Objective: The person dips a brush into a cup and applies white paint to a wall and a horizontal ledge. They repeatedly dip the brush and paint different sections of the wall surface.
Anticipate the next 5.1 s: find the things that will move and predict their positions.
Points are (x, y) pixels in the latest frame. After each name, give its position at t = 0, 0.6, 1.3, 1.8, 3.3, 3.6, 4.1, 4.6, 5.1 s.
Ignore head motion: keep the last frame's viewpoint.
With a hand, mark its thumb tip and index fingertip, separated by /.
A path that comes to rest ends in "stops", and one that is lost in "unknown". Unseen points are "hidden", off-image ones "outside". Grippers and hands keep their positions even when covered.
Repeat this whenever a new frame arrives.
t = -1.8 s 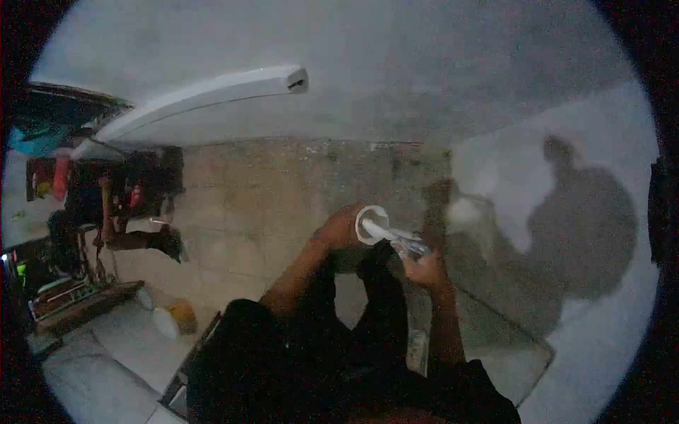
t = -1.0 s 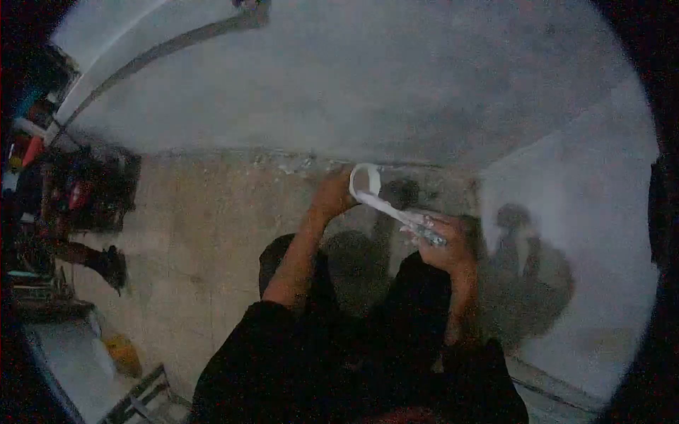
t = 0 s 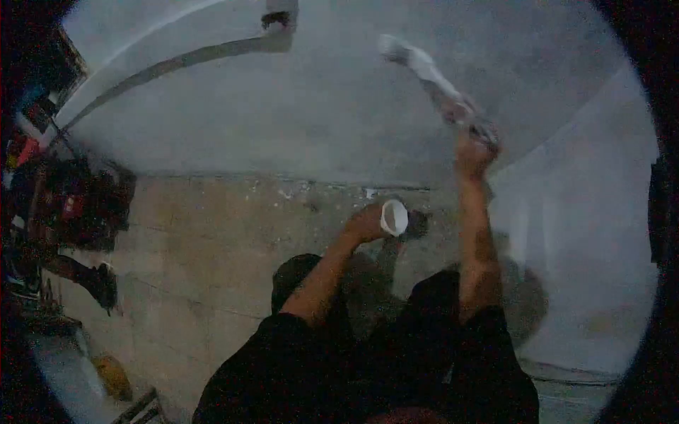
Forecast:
white paint cup: (394, 217) (404, 222) (404, 231) (413, 223) (402, 221) (406, 218) (410, 212) (409, 219) (414, 220)
white paintbrush: (440, 83) (489, 101) (346, 172) (361, 102) (335, 149) (345, 139) (428, 42) (382, 144) (530, 88)
left hand: (391, 231)/(384, 200) (402, 237)/(399, 212) (405, 235)/(406, 207) (408, 239)/(410, 209) (408, 223)/(406, 201) (410, 223)/(411, 200) (405, 218)/(405, 206) (408, 224)/(407, 209) (412, 231)/(412, 212)
right hand: (459, 110)/(461, 99) (486, 137)/(493, 120) (344, 180)/(344, 166) (386, 123)/(372, 108) (331, 183)/(329, 172) (335, 145)/(338, 141) (412, 71)/(416, 61) (386, 165)/(386, 159) (517, 94)/(514, 91)

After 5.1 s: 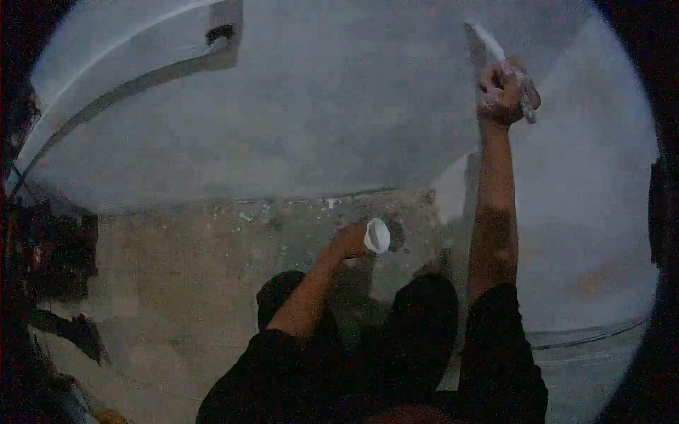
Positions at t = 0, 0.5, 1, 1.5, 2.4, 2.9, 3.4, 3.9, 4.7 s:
white paint cup: (377, 236) (379, 237) (385, 243) (379, 229) (378, 184) (370, 179) (357, 186) (358, 191) (365, 223)
white paintbrush: (501, 58) (366, 155) (474, 41) (428, 105) (408, 178) (407, 175) (393, 187) (393, 186) (412, 140)
left hand: (376, 249)/(373, 227) (378, 250)/(375, 225) (384, 256)/(380, 228) (380, 244)/(373, 214) (394, 194)/(382, 168) (382, 182)/(367, 167) (370, 191)/(354, 172) (368, 199)/(353, 176) (367, 239)/(358, 208)
right hand: (485, 67)/(481, 65) (357, 165)/(355, 166) (469, 50)/(478, 37) (423, 130)/(429, 122) (410, 169)/(402, 168) (404, 180)/(403, 166) (389, 202)/(387, 180) (398, 190)/(394, 183) (425, 173)/(424, 162)

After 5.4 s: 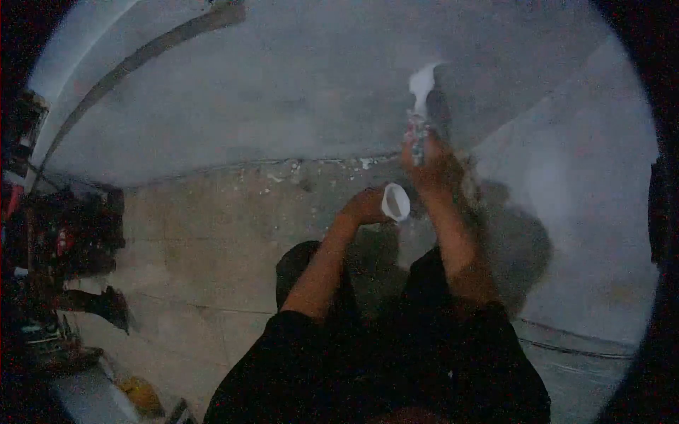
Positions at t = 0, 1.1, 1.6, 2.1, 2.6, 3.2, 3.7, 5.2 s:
white paint cup: (395, 202) (433, 212) (414, 220) (390, 231) (450, 235) (445, 216) (444, 220) (437, 222)
white paintbrush: (420, 106) (504, 135) (423, 128) (333, 131) (472, 145) (492, 191) (490, 175) (464, 150)
left hand: (393, 221)/(389, 196) (426, 228)/(427, 199) unknown
right hand: (412, 141)/(421, 124) (494, 160)/(501, 146) (414, 163)/(431, 142) (344, 183)/(349, 157) (500, 176)/(491, 170) (515, 170)/(509, 165) (526, 174)/(512, 176) (471, 163)/(460, 169)

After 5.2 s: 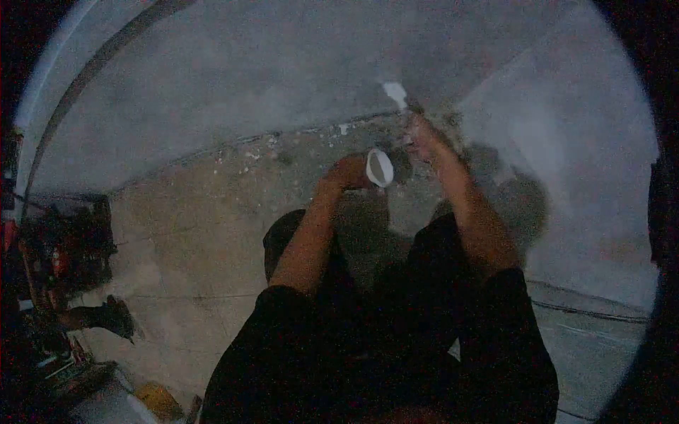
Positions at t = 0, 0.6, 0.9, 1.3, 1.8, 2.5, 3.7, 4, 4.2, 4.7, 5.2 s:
white paint cup: (379, 169) (353, 158) (343, 152) (343, 141) (329, 119) (371, 132) (348, 135) (364, 141) (384, 156) (381, 141) (360, 123)
white paintbrush: (401, 103) (382, 87) (373, 115) (397, 65) (379, 125) (387, 132) (380, 126) (366, 96) (296, 110) (279, 71) (400, 49)
left hand: (376, 185)/(374, 162) (357, 174)/(351, 146) (348, 169)/(340, 140) (347, 161)/(339, 131) (338, 127)/(320, 109) (373, 137)/(366, 112) (358, 152)/(340, 128) (362, 151)/(349, 129) (377, 154)/(363, 131) (371, 145)/(358, 126) (364, 131)/(356, 108)
right hand: (407, 113)/(400, 121) (383, 110)/(388, 114) (378, 125)/(378, 133) (407, 95)/(404, 102) (422, 127)/(429, 139) (397, 153)/(400, 145) (417, 124)/(420, 127) (404, 114)/(403, 109) (335, 129)/(341, 114) (307, 93)/(318, 76) (418, 74)/(428, 71)

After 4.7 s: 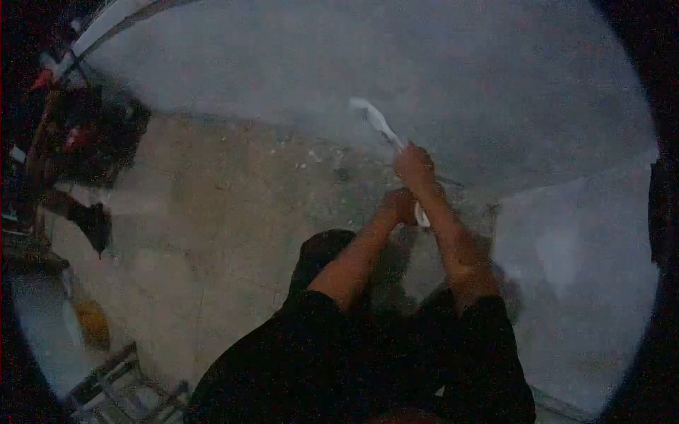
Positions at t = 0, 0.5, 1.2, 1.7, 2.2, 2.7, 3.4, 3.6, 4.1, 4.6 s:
white paint cup: (421, 215) (416, 197) (432, 191) (445, 210) (426, 207) (431, 206) (456, 203) (457, 211) (446, 203) (456, 200)
white paintbrush: (384, 127) (472, 163) (369, 93) (306, 87) (422, 109) (533, 160) (314, 82) (279, 79) (484, 114) (542, 144)
left hand: (414, 214)/(412, 195) (416, 204)/(419, 183) (415, 214)/(417, 190) (427, 235)/(431, 210) (415, 218)/(419, 194) (420, 216)/(422, 189) (443, 234)/(446, 205) (442, 241)/(445, 214) (435, 212)/(436, 188) (448, 205)/(447, 189)
right hand: (394, 156)/(407, 147) (473, 187)/(481, 187) (370, 120)/(377, 117) (327, 110)/(331, 103) (444, 148)/(451, 139) (529, 194)/(527, 190) (328, 106)/(337, 102) (300, 105)/(306, 96) (501, 160)/(503, 151) (542, 181)/(547, 181)

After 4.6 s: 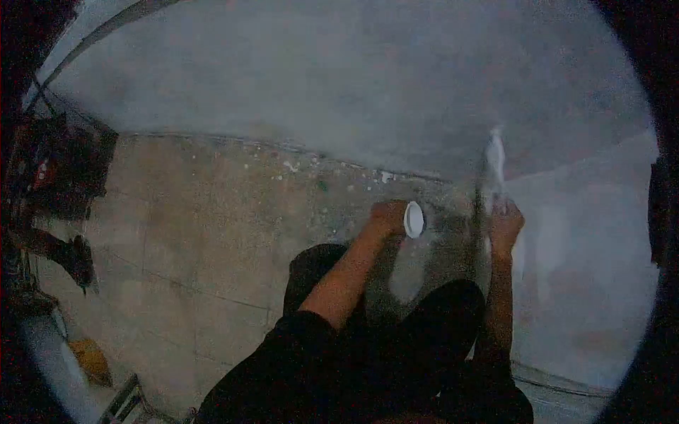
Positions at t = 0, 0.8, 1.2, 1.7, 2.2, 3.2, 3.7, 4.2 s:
white paint cup: (413, 219) (408, 224) (379, 174) (414, 185) (414, 190) (414, 179) (395, 149) (404, 179)
white paintbrush: (496, 167) (360, 127) (444, 165) (442, 198) (436, 199) (437, 187) (425, 156) (403, 131)
left hand: (405, 224)/(405, 209) (406, 217)/(402, 200) (383, 186)/(373, 164) (416, 193)/(414, 168) (414, 196)/(416, 168) (419, 188)/(417, 164) (404, 161)/(394, 131) (407, 187)/(401, 161)
right hand: (494, 202)/(501, 201) (386, 165)/(395, 156) (478, 196)/(491, 196) (452, 214)/(458, 211) (441, 210)/(447, 204) (438, 203)/(441, 195) (443, 166)/(444, 171) (426, 164)/(432, 154)

